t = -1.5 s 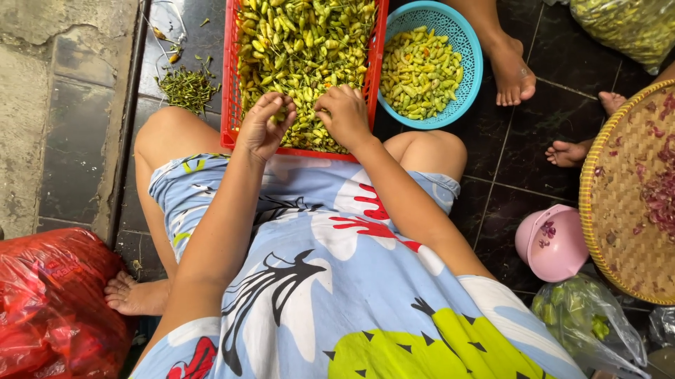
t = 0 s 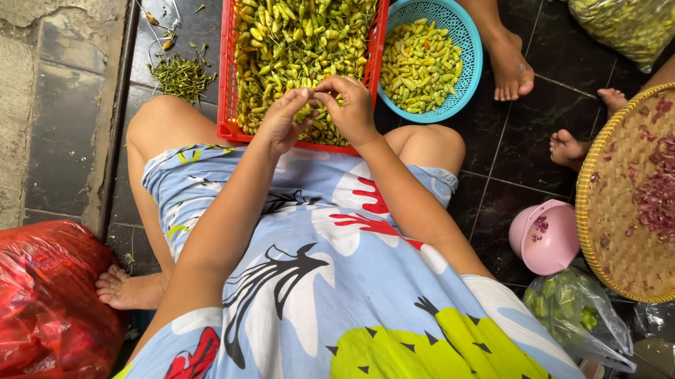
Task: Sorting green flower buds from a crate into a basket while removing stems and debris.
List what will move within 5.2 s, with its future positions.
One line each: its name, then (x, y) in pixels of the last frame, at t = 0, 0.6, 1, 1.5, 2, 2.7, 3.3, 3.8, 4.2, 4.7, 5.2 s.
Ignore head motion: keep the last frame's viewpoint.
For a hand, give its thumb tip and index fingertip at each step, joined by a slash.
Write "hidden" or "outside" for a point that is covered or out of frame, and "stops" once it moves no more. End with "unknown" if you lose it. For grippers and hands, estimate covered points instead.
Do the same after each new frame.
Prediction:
small handful of green chili buds: (303, 107) (274, 106) (293, 107) (294, 104) (280, 106) (286, 111) (272, 106) (281, 111) (312, 93) (306, 93) hidden
left hand: (309, 92)/(312, 94) (278, 87)/(286, 86) (305, 98)/(300, 94) (299, 78)/(301, 81) (292, 96)/(288, 90) (301, 109)/(300, 110) (275, 84)/(272, 87) (284, 90)/(283, 90) (322, 83)/(320, 78) (316, 73)/(310, 73) (390, 19)/(398, 8)
right hand: (311, 92)/(314, 90) (309, 124)/(308, 117) (311, 107)/(310, 99) (317, 84)/(320, 93) (314, 105)/(317, 103) (299, 105)/(302, 118) (304, 92)/(307, 85) (314, 107)/(317, 94) (326, 71)/(328, 76) (338, 111)/(337, 99) (351, 92)/(347, 93)

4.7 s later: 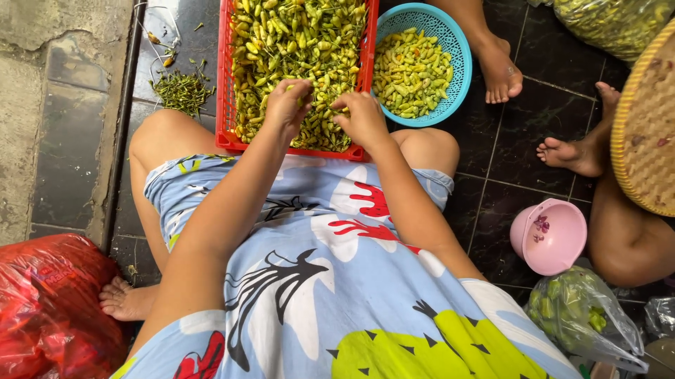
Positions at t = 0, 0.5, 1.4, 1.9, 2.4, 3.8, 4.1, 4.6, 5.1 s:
pale green chili bud: hidden hidden hidden hidden hidden (288, 111) (302, 104) hidden hidden
pale green chili bud: hidden hidden hidden hidden hidden hidden hidden (284, 107) (295, 117)
left hand: (310, 83)/(305, 84) (377, 29)/(384, 18) (292, 102)/(291, 99) (244, 89)/(239, 90) (309, 113)/(298, 96) (302, 108)/(297, 102) (315, 100)/(314, 101) (304, 105)/(294, 101) (304, 107)/(303, 104)
right hand: (333, 118)/(331, 107) (345, 101)/(341, 102) (300, 107)/(300, 112) (269, 132)/(272, 133) (302, 95)/(312, 103) (315, 117)/(318, 111) (316, 104)/(320, 104) (327, 125)/(323, 120) (319, 116)/(321, 111)

